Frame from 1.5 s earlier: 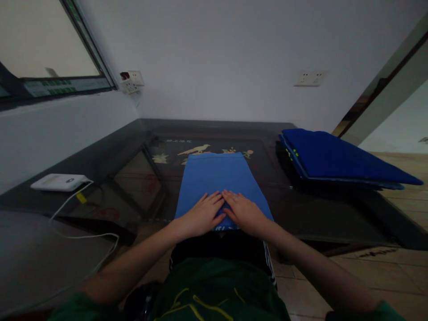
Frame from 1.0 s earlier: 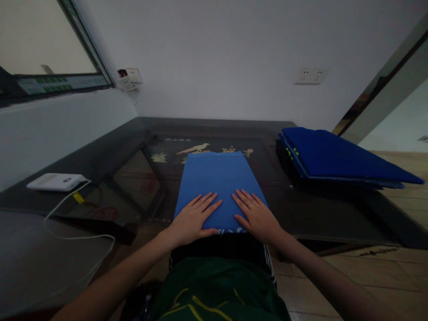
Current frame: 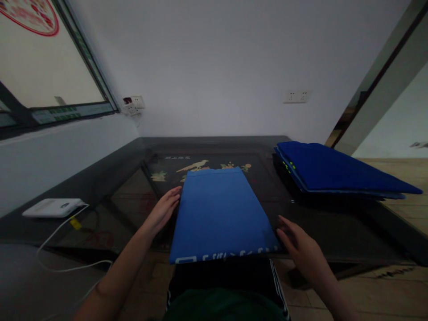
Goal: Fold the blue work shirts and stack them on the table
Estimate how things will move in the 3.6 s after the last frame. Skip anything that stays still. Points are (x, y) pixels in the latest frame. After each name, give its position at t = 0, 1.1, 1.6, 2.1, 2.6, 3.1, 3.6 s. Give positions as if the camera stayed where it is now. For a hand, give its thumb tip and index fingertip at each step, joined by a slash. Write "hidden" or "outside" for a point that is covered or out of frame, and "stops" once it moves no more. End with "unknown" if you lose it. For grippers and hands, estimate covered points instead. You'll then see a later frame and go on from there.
light blue work shirt with reflective stripes: (219, 207) (222, 201) (301, 156) (341, 145) (337, 163) (331, 164) (334, 164)
left hand: (180, 195)/(183, 190) (194, 176)/(193, 175) (249, 134)/(247, 133) (297, 125)/(297, 125) (292, 151)/(293, 145) (292, 154)/(288, 146) (294, 156)/(288, 146)
right hand: (277, 230)/(276, 217) (263, 213)/(257, 198) (343, 153)/(334, 142) unknown

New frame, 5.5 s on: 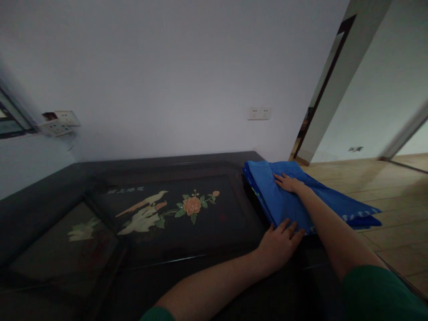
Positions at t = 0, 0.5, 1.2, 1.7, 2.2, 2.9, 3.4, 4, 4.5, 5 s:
left hand: (297, 241)/(304, 230) (277, 248)/(288, 233) (164, 240)/(171, 237) (173, 260)/(173, 264) (171, 260)/(172, 262) (171, 261)/(172, 263) (170, 261)/(173, 263) (170, 263)/(175, 260) stops

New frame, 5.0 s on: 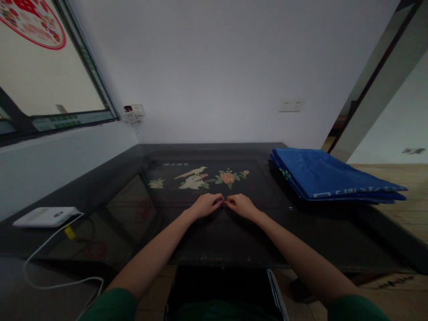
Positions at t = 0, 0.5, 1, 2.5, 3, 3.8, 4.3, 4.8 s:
light blue work shirt with reflective stripes: (326, 172) (326, 172) (326, 172) (326, 172) (322, 172) (289, 160) (231, 205) (248, 187)
left hand: (220, 203)/(223, 203) (221, 203)/(223, 203) (220, 202)/(223, 203) (221, 203)/(223, 205) (221, 203)/(224, 204) (226, 198)/(228, 194) (217, 187)/(220, 185) (180, 147)/(179, 149)

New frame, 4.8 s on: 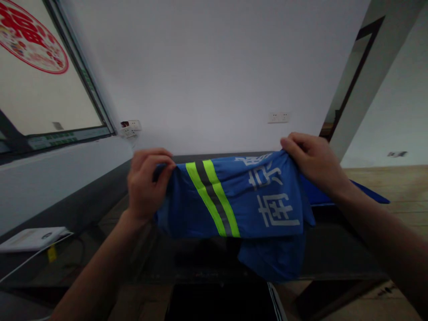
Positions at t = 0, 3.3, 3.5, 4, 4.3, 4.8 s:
light blue work shirt with reflective stripes: (234, 198) (157, 179) (144, 182) (128, 186) (123, 188) (123, 188)
dark blue work shirt with Anji CEVA logo: (321, 194) (321, 194) (321, 194) (321, 194) (311, 176) (293, 166)
right hand: (279, 140)/(295, 157) (242, 130)/(243, 132) (268, 152)/(267, 155) (316, 185)/(325, 184) (321, 184)/(320, 186) (321, 166)/(323, 171)

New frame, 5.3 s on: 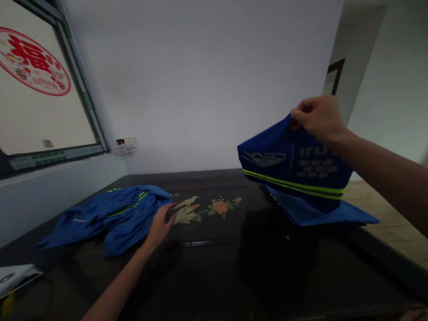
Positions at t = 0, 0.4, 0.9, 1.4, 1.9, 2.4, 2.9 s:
dark blue work shirt with Anji CEVA logo: (298, 163) (271, 214) (233, 223) (225, 283) (222, 289) (215, 156) (201, 250)
left hand: (174, 214)/(177, 205) (223, 243)/(224, 233) (122, 209)/(117, 207) (164, 239)/(169, 227) (166, 240)/(166, 244) unknown
right hand: (292, 112)/(292, 121) (282, 115)/(284, 125) (316, 123)/(320, 138) (254, 228)/(252, 223) (248, 227)/(250, 229) (271, 106)/(254, 109) (277, 193)/(275, 200)

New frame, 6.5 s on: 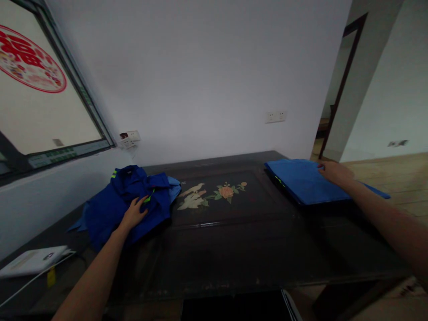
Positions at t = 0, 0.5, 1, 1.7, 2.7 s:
light blue work shirt with worn reflective stripe: (311, 181) (308, 179) (304, 177) (245, 212) (227, 175)
left hand: (147, 207)/(148, 196) (153, 203)/(150, 192) (187, 203)/(194, 195) (221, 206)/(221, 198) unknown

